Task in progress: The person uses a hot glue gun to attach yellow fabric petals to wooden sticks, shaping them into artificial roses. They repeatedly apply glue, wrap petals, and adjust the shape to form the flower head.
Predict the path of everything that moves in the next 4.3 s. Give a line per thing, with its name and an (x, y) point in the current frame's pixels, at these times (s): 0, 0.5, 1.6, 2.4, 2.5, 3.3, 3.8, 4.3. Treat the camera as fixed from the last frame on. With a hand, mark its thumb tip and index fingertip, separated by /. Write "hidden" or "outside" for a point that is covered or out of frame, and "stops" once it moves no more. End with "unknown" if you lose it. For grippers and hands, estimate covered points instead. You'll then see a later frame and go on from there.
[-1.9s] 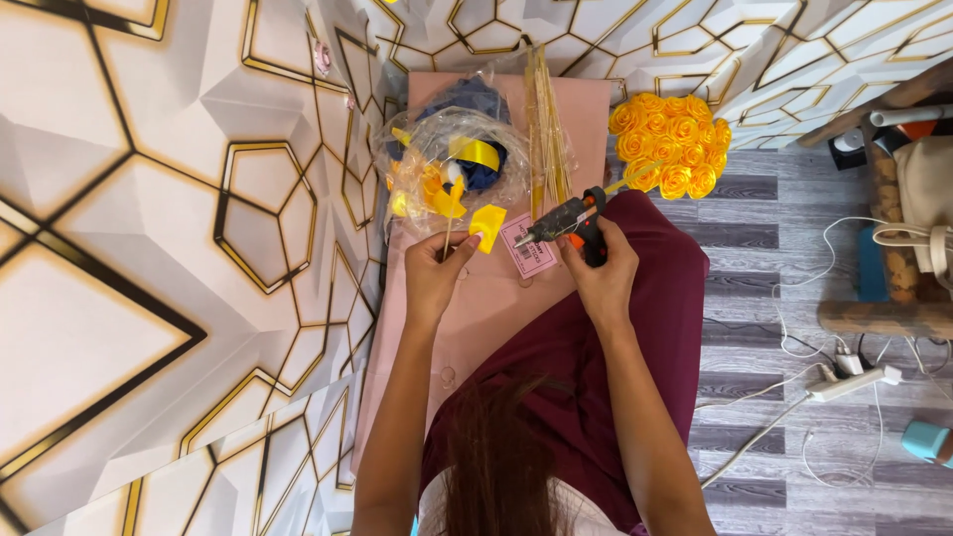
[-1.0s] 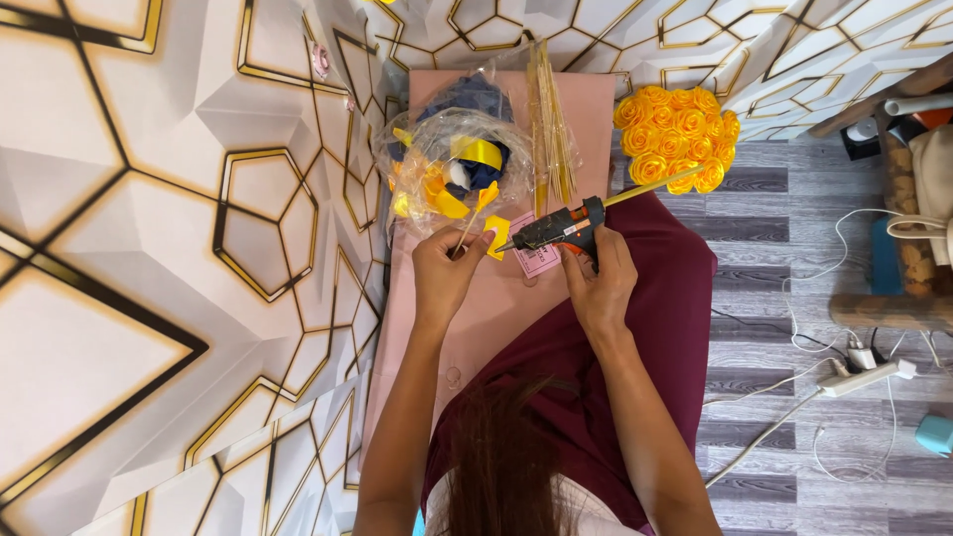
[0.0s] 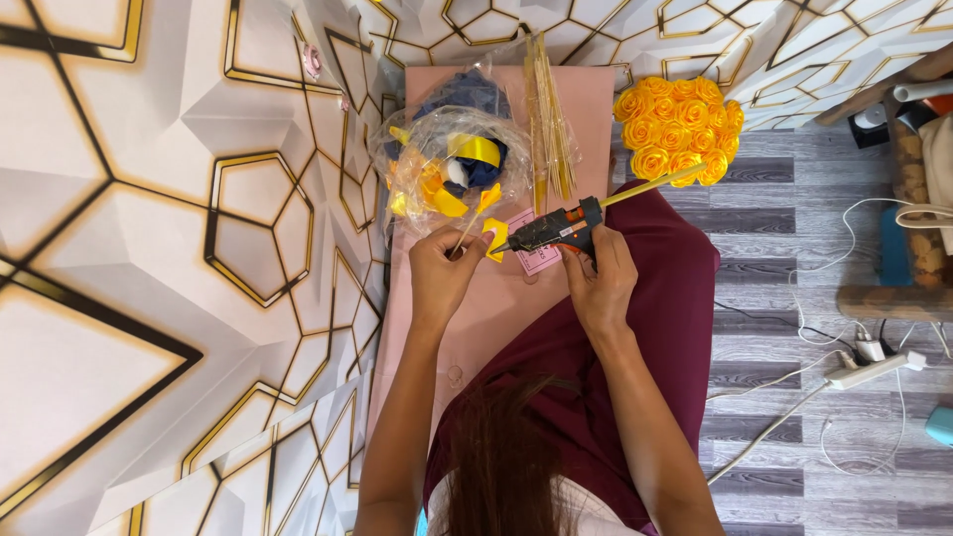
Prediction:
black hot glue gun: (558, 226) (556, 228) (564, 223) (569, 218) (570, 218) (571, 217) (578, 208) (557, 226)
yellow rosebud on wooden stick: (488, 198) (476, 194) (476, 197) (474, 200) (474, 199) (483, 206) (483, 210) (454, 203)
left hand: (490, 237)/(484, 253) (484, 233)/(479, 253) (487, 241)/(484, 248) (482, 246)/(479, 248) (481, 246)/(478, 248) (489, 252)/(484, 251) (491, 259)/(486, 257) (474, 252)/(475, 250)
right hand: (561, 242)/(587, 227) (562, 243)/(586, 230) (568, 239)/(593, 227) (575, 235)/(601, 222) (575, 235)/(601, 222) (576, 232)/(601, 218) (569, 228)/(603, 216) (559, 243)/(583, 228)

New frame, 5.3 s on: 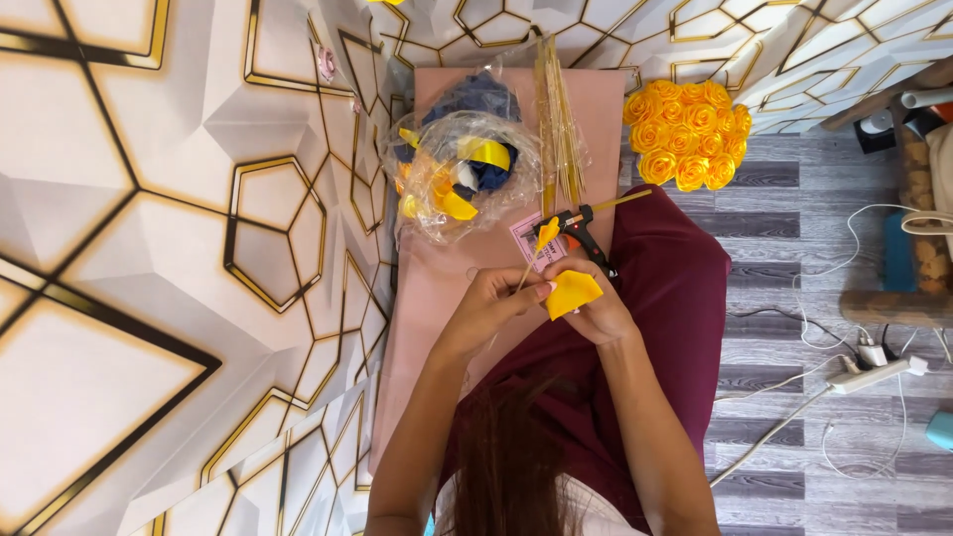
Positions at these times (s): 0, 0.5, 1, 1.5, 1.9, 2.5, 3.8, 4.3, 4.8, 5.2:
yellow rosebud on wooden stick: (546, 234) (499, 197) (521, 229) (571, 308) (583, 323) (590, 339) (604, 350) (603, 339) stops
yellow fabric petal: (572, 293) (577, 295) (580, 286) (576, 333) (578, 341) (574, 345) (587, 363) (593, 351) stops
left hand: (550, 291)/(555, 293) (496, 240)/(527, 232) (518, 260)/(554, 238) (558, 326)/(576, 305) (578, 344)/(578, 315) (585, 342)/(572, 322) (576, 343)/(566, 317) (576, 320)/(553, 306) (573, 327)/(569, 299) (576, 327)/(573, 308)
right hand: (567, 283)/(547, 271) (593, 286)/(590, 285) (586, 299)/(602, 295) (591, 355)/(612, 352) (596, 359)/(619, 362) (594, 362)/(612, 366) (648, 357)/(662, 339) (634, 324)/(650, 312) (627, 323)/(638, 307) (624, 322)/(626, 299)

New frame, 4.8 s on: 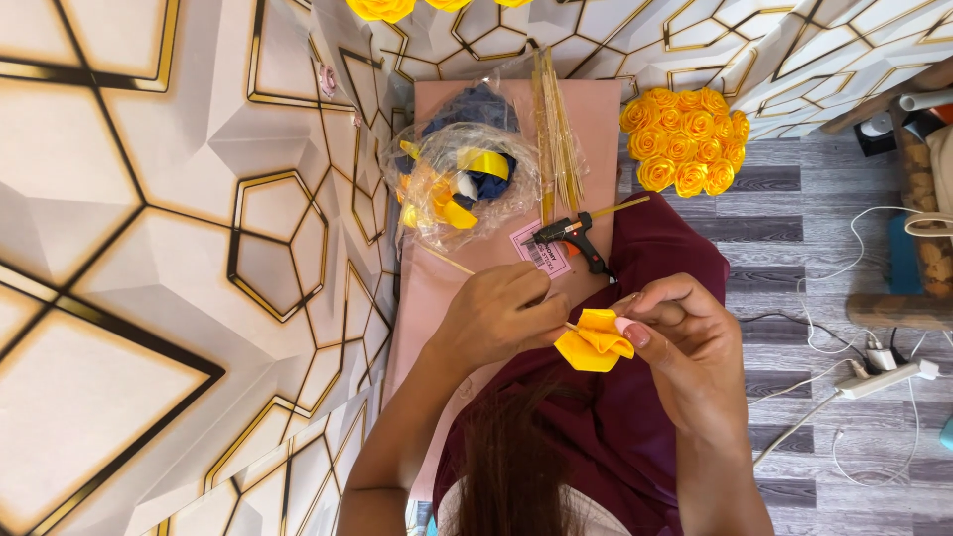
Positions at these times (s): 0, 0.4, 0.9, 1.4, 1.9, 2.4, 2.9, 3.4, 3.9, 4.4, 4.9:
yellow rosebud on wooden stick: (602, 341) (601, 341) (600, 355) (603, 365) (611, 385) (629, 393) (620, 398) (619, 380) (626, 375) (629, 364) (618, 346)
yellow fabric petal: (590, 351) (591, 352) (594, 364) (595, 372) (602, 391) (618, 397) (611, 402) (613, 387) (620, 378) (621, 367) (610, 349)
left hand: (571, 333)/(567, 305) (574, 333)/(571, 314) (573, 349)/(575, 332) (578, 357)/(573, 342) (590, 369)/(595, 357) (605, 374)/(599, 374) (589, 385)/(596, 371) (594, 369)/(593, 353) (596, 366)/(584, 345) (594, 344)/(595, 326) (577, 332)/(595, 316)
right hand: (626, 328)/(636, 312) (622, 327)/(623, 304) (644, 339)/(603, 330) (636, 356)/(602, 357) (658, 405)/(608, 389) (726, 389)/(631, 402) (769, 382)/(731, 345) (567, 392)/(618, 360) (576, 389)/(614, 362) (582, 372)/(612, 355) (582, 357)/(610, 333)

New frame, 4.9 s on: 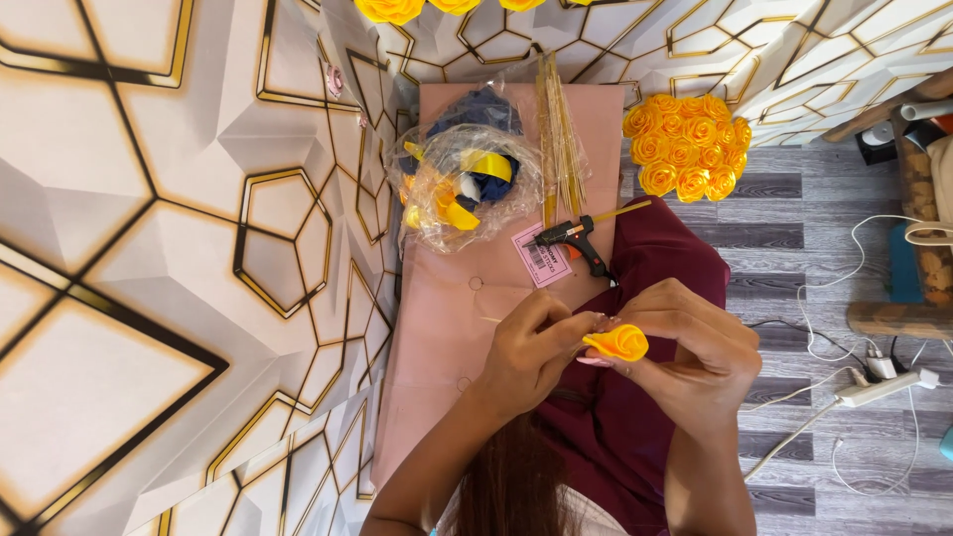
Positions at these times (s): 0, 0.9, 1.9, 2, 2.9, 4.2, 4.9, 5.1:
yellow rosebud on wooden stick: (621, 344) (578, 295) (480, 266) (472, 267) (485, 220) (381, 205) (356, 281) (384, 367)
yellow fabric petal: (462, 217) (462, 217) (462, 217) (462, 217) (462, 217) (460, 217) (564, 240) (562, 244)
left hand: (580, 331)/(599, 315) (553, 305)/(570, 288) (473, 280)/(484, 261) (466, 281)/(477, 263) (480, 239)/(492, 234) (392, 221)/(413, 210) (382, 293)/(386, 280) (385, 431)/(383, 434)
right hand: (586, 354)/(614, 331) (555, 299)/(581, 296) (451, 270)/(470, 260) (440, 271)/(453, 262) (461, 228)/(474, 221) (465, 228)/(468, 213) (555, 243)/(571, 233) (557, 246)/(572, 239)

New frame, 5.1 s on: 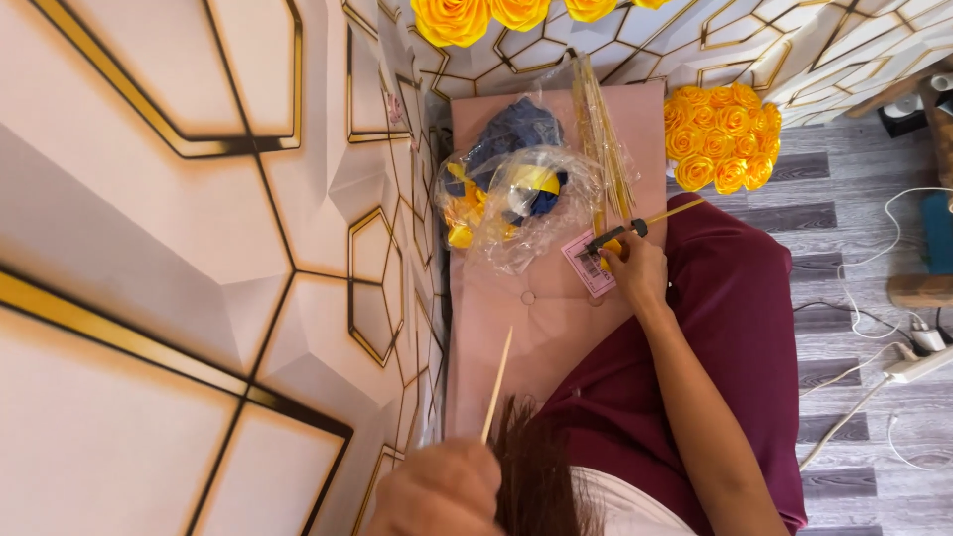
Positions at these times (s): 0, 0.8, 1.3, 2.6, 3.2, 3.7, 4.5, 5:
black hot glue gun: (619, 235) (619, 235) (618, 241) (679, 227) (623, 242) (617, 245) stops
yellow rosebud on wooden stick: (491, 409) (568, 245) (522, 236) (509, 227) (529, 230) (525, 228) (515, 226) (506, 222)
yellow fabric petal: (610, 249) (604, 281) (559, 265) (556, 254) (557, 253) (554, 253) (550, 253) (545, 249)
left hand: (507, 479)/(506, 483) (585, 290)/(580, 275) (542, 273)/(539, 264) (536, 257)/(536, 260) (546, 256)/(542, 262) (542, 257)/(541, 263) (538, 253)/(538, 265) (530, 248)/(532, 260)
right hand: (603, 251)/(617, 242) (599, 275)/(598, 256) (634, 254)/(653, 238) (670, 248)/(682, 228) (625, 259)/(652, 247) stops

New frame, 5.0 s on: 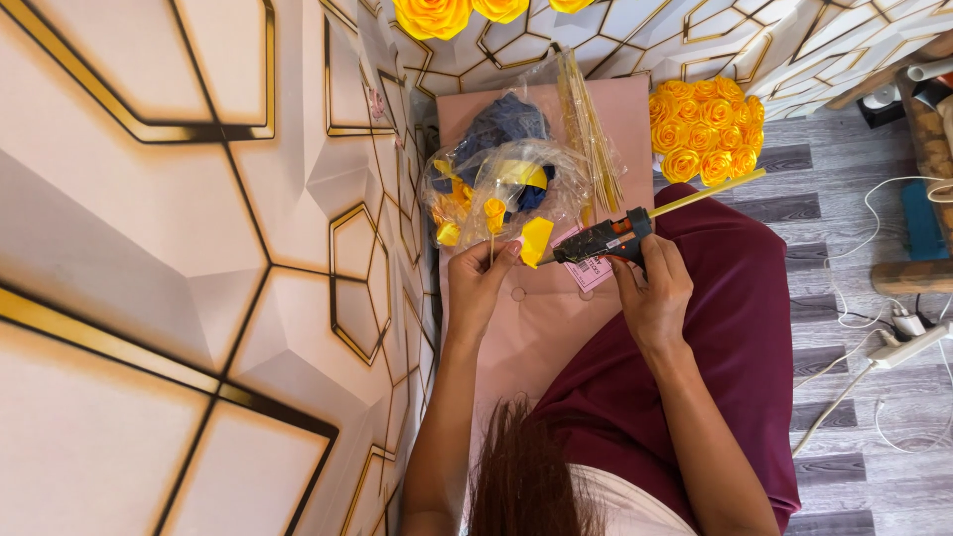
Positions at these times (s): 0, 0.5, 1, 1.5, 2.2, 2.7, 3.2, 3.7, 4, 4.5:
black hot glue gun: (605, 237) (617, 233) (632, 226) (643, 223) (643, 223) (642, 223) (605, 251) (614, 245) stops
yellow rosebud on wooden stick: (494, 214) (502, 218) (515, 223) (520, 227) (530, 231) (533, 235) (512, 224) (521, 223) (551, 238) (526, 231)
yellow fabric petal: (535, 241) (542, 246) (549, 251) (552, 256) (556, 262) (559, 267) (552, 258) (567, 269) (577, 291) (585, 304)
left hand: (519, 241)/(522, 252) (530, 248)/(529, 254) (535, 253)/(534, 249) (538, 256)/(538, 249) (544, 259)/(544, 253) (546, 263)/(546, 257) (531, 261)/(533, 253) (545, 265)/(552, 259) (564, 285)/(571, 284) (535, 260)/(555, 264)
right hand: (612, 252)/(637, 239) (625, 248)/(652, 234) (640, 242)/(666, 231) (649, 240)/(676, 230) (649, 239)/(676, 228) (636, 239)/(671, 228) (609, 266)/(629, 246) (570, 257)/(556, 237) (586, 280)/(560, 268) (603, 295)/(593, 292)

